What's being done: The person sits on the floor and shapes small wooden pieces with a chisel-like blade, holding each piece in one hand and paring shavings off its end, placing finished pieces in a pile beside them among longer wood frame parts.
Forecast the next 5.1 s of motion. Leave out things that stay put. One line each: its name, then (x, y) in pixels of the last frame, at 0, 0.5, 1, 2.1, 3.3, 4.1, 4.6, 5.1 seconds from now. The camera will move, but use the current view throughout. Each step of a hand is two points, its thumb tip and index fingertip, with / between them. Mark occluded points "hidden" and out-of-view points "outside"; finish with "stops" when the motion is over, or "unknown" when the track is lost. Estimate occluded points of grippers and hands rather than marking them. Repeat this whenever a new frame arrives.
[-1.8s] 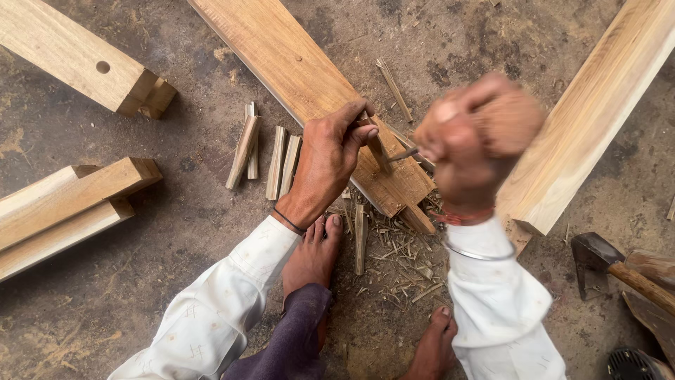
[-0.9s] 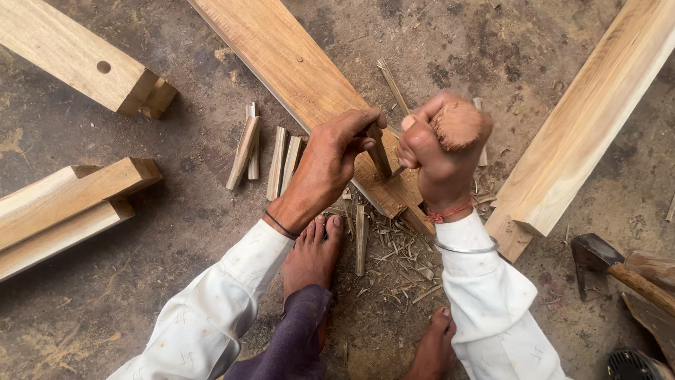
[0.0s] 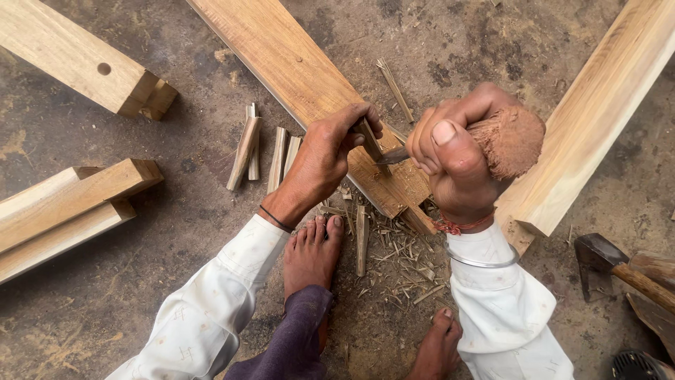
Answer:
chisel with wooden handle: (443, 150) (454, 151) (510, 154) (439, 155) (438, 153) (440, 148) (442, 151) (468, 148)
right hand: (457, 114)/(464, 127) (470, 122)/(476, 138) (481, 139)/(485, 146) (428, 122)/(436, 136) (430, 119)/(441, 134) (443, 119)/(452, 132) (447, 111)/(454, 130) (468, 115)/(477, 125)

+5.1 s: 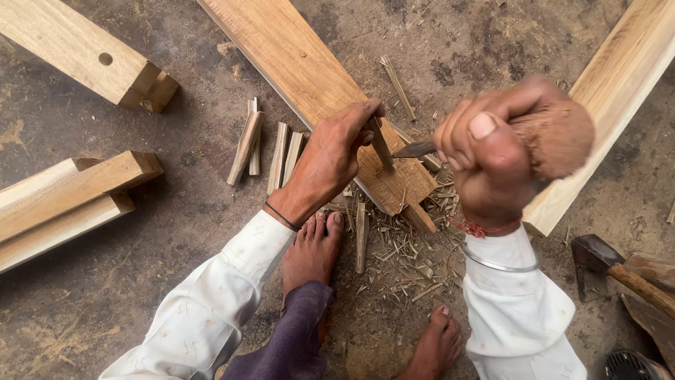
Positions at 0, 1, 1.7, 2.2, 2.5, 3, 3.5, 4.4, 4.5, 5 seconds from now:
chisel with wooden handle: (469, 146) (461, 145) (442, 149) (444, 153) (470, 141) (436, 151) (436, 160) (454, 138) (486, 134) (490, 145)
right hand: (471, 113)/(479, 124) (486, 119)/(490, 134) (474, 128)/(477, 143) (448, 116)/(455, 138) (476, 127)/(479, 149) (441, 114)/(448, 132) (428, 123)/(435, 143) (466, 114)/(472, 130) (489, 136)/(497, 146) (487, 137)/(491, 146)

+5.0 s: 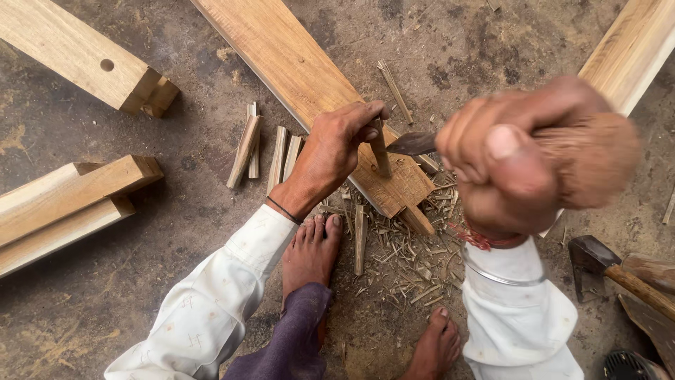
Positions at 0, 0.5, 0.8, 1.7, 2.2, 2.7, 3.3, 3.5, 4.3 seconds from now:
chisel with wooden handle: (485, 148) (442, 152) (517, 156) (434, 151) (445, 150) (457, 151) (441, 150) (444, 157) (441, 184)
small wooden peg: (379, 148) (376, 146) (378, 149) (380, 150) (377, 148) (378, 148) (373, 147) (374, 151) (350, 149)
left hand: (362, 131)/(381, 114) (354, 130)/(377, 109) (360, 135)/(378, 115) (361, 137)/(385, 110) (354, 137)/(377, 113) (364, 131)/(381, 112) (354, 135)/(383, 113) (353, 138)/(380, 117) (337, 148)/(341, 113)
right hand: (482, 140)/(486, 149) (468, 122)/(465, 136) (493, 141)/(498, 154) (438, 118)/(443, 134) (449, 119)/(459, 136) (464, 119)/(471, 135) (439, 128)/(447, 142) (427, 132)/(436, 148) (445, 168)/(450, 176)

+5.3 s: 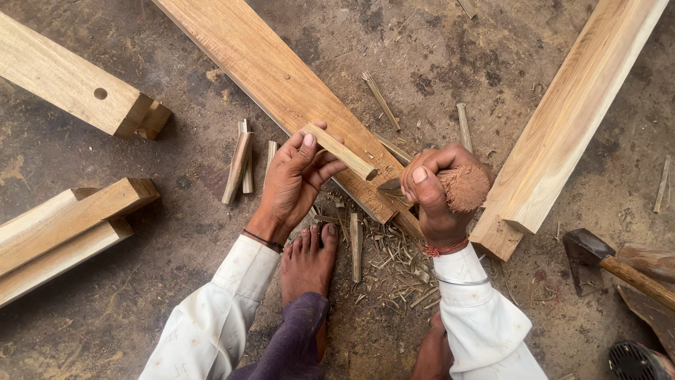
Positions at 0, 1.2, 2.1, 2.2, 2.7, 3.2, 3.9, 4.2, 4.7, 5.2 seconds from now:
chisel with wooden handle: (424, 186) (426, 187) (414, 190) (411, 190) (344, 189) (338, 200) (407, 157) (459, 181) (424, 211) (427, 212)
small wooden peg: (340, 151) (347, 169) (347, 170) (347, 169) (317, 163) (325, 159) (280, 167) (259, 171) stops
small wooden peg: (393, 150) (393, 150) (393, 150) (393, 150) (393, 150) (393, 150) (383, 153) (406, 143) (367, 170) (349, 168)
left hand: (308, 134)/(326, 122) (331, 186)/(333, 175) (337, 183)/(340, 163) (336, 180)/(340, 160) (307, 172)/(311, 143) (328, 181)/(326, 150) (282, 132)/(274, 120) (263, 146)/(249, 113) (344, 143)/(346, 128) (316, 142)/(331, 156)
right hand: (421, 170)/(428, 176) (424, 168)/(432, 179) (394, 171)/(404, 179) (390, 172)/(401, 179) (315, 179)/(334, 182) (309, 187)/(326, 185) (399, 167)/(410, 165) (422, 154)/(419, 149) (404, 180)/(383, 177) (408, 182)/(379, 171)

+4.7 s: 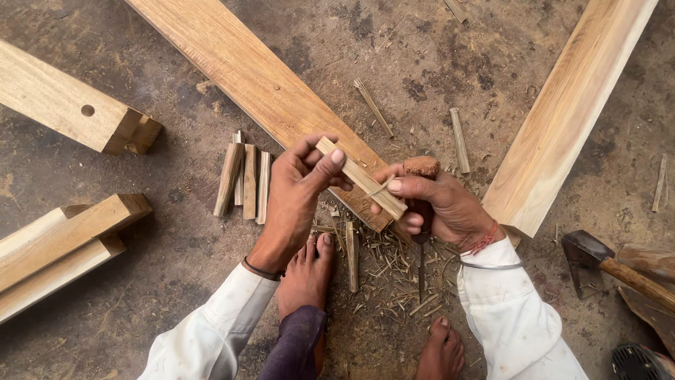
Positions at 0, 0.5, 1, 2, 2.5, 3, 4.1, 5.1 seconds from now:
chisel with wooden handle: (421, 216) (423, 218) (477, 174) (429, 176) (441, 175) (435, 169) (452, 161) (424, 168)
small wooden peg: (362, 177) (344, 176) (340, 164) (351, 165) (357, 166) (356, 166) (360, 170) (361, 171)
left hand: (338, 151)/(340, 135) (310, 150)/(326, 163) (337, 163)/(331, 141) (345, 143)/(349, 134) (353, 140)/(357, 138) (356, 137)/(353, 134) (363, 144)/(361, 139) (366, 147)/(363, 139)
right hand: (400, 186)/(379, 184) (403, 189)/(374, 178) (467, 143)/(462, 149) (453, 164)/(459, 176) (464, 163)/(468, 168) (450, 166)/(455, 174) (458, 166)/(464, 179) (422, 156)/(433, 166)

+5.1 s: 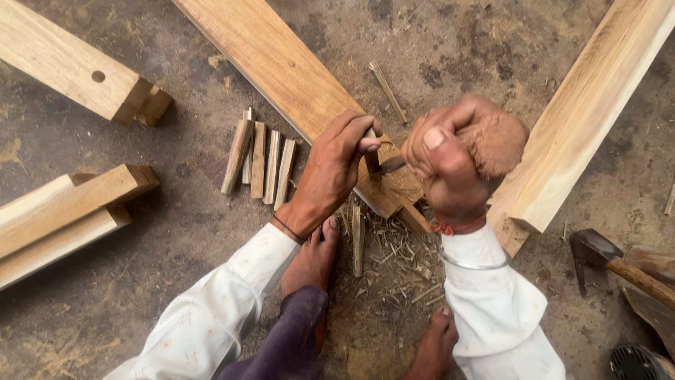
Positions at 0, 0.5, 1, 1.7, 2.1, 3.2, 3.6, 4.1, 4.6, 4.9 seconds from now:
chisel with wooden handle: (438, 155) (446, 159) (465, 155) (521, 158) (520, 161) (443, 157) (444, 154) (473, 152) (486, 152) (458, 149)
left hand: (378, 132)/(375, 123) (391, 139)/(387, 123) (390, 146)/(386, 134) (377, 135)/(373, 129) (372, 132)/(369, 129) (373, 133)/(369, 127) (369, 128)/(366, 125) (375, 131)/(371, 125) (383, 133)/(377, 124) (380, 127)/(372, 120)
right hand: (437, 142)/(447, 154) (452, 137)/(461, 149) (489, 131)/(495, 152) (523, 132)/(522, 178) (503, 160)/(504, 170) (448, 114)/(454, 134) (459, 110)/(464, 129) (483, 129)/(491, 145) (505, 147)/(507, 160) (468, 127)/(476, 142)

